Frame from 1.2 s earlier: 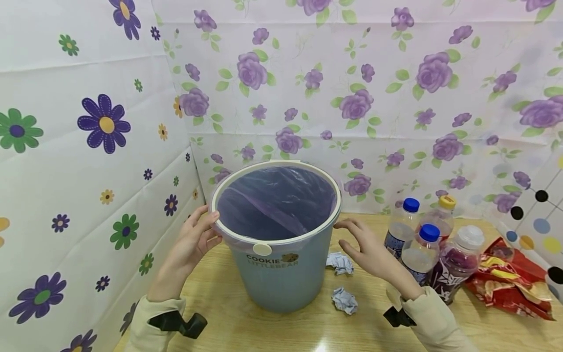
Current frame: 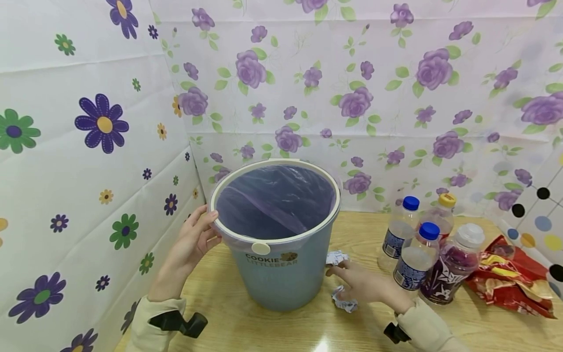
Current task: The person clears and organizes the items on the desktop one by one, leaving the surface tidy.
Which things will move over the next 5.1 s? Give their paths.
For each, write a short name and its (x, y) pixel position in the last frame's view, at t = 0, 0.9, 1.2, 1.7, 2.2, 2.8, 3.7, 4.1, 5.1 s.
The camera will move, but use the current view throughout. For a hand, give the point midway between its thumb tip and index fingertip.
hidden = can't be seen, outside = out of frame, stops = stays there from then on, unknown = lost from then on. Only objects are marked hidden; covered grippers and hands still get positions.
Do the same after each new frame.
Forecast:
crumpled white paper ball: (344, 301) (344, 304) (344, 296) (342, 276) (344, 261) (347, 242) (366, 226) (371, 225) (362, 206)
right hand: (327, 283) (337, 309) (337, 300) (330, 275) (330, 257) (337, 237) (357, 218) (364, 216) (358, 201)

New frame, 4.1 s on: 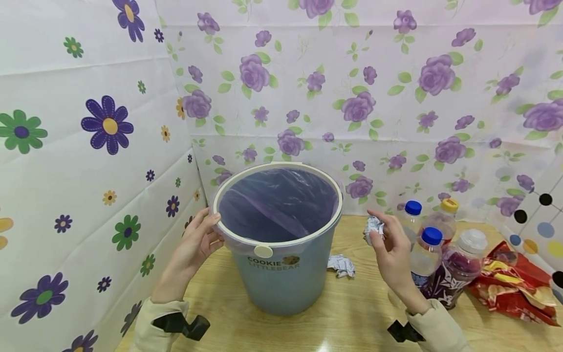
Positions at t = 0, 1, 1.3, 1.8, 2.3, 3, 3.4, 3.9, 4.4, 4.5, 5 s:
crumpled white paper ball: (374, 229) (365, 210) (358, 200) (347, 191) hidden hidden hidden hidden hidden hidden hidden
crumpled white paper ball: (341, 265) (341, 265) (341, 265) (341, 265) (341, 265) (341, 265) (341, 265) (341, 265) (336, 268) (338, 273) (339, 284)
right hand: (366, 220) (361, 205) (355, 201) (338, 192) (330, 199) (346, 212) (341, 223) (332, 245) (331, 268) (331, 273) (341, 283)

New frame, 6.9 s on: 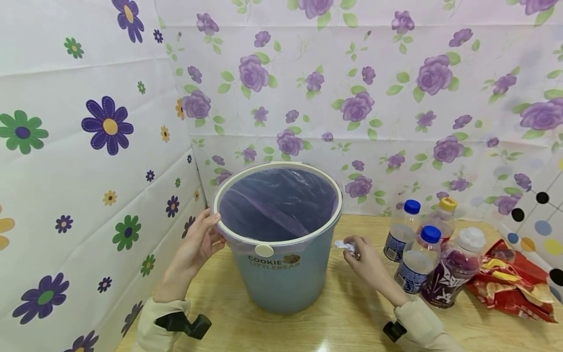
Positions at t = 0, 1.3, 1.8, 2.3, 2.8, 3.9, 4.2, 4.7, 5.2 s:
crumpled white paper ball: (347, 247) (358, 236) (362, 232) (366, 229) (367, 228) (363, 224) (363, 223) (365, 220) (366, 220)
right hand: (340, 244) (348, 233) (352, 228) (357, 224) (357, 225) (354, 221) stops

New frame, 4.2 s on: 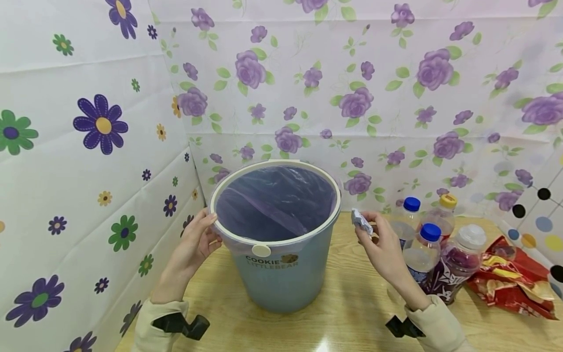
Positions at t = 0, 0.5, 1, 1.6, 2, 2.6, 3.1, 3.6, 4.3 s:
crumpled white paper ball: (362, 222) (364, 219) (365, 218) (364, 216) (363, 213) (363, 212) (352, 208) (336, 204) hidden
right hand: (353, 219) (355, 217) (355, 217) (355, 214) (355, 211) (353, 209) (346, 207) (331, 203) (368, 197)

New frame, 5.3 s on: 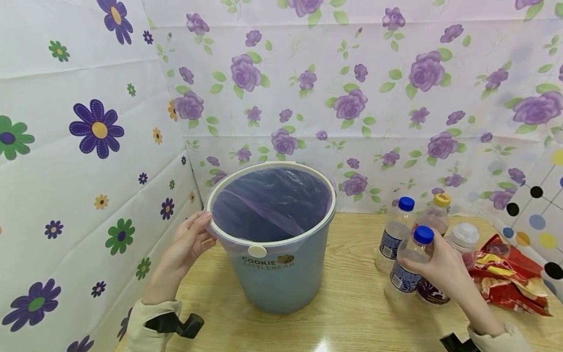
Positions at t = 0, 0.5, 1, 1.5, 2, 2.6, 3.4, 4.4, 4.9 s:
blue-capped Pepsi bottle: (410, 265) (413, 242) (413, 220) (423, 207) (421, 192) (389, 187) (334, 195) hidden hidden
right hand: (400, 242) (405, 227) (418, 211) (432, 199) (442, 192) (412, 188) (363, 181) (375, 194) (382, 198)

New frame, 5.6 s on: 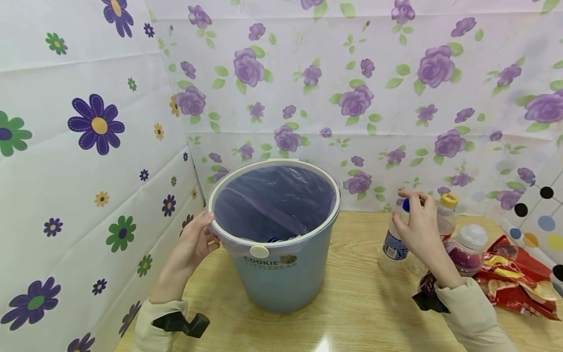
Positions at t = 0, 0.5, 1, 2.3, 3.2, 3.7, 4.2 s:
blue-capped Pepsi bottle: (397, 238) (394, 241) (386, 245) (368, 238) (363, 216) (366, 202) (368, 179)
right hand: (390, 203) (390, 205) (374, 221) (368, 220) (370, 207) (375, 198) (387, 179)

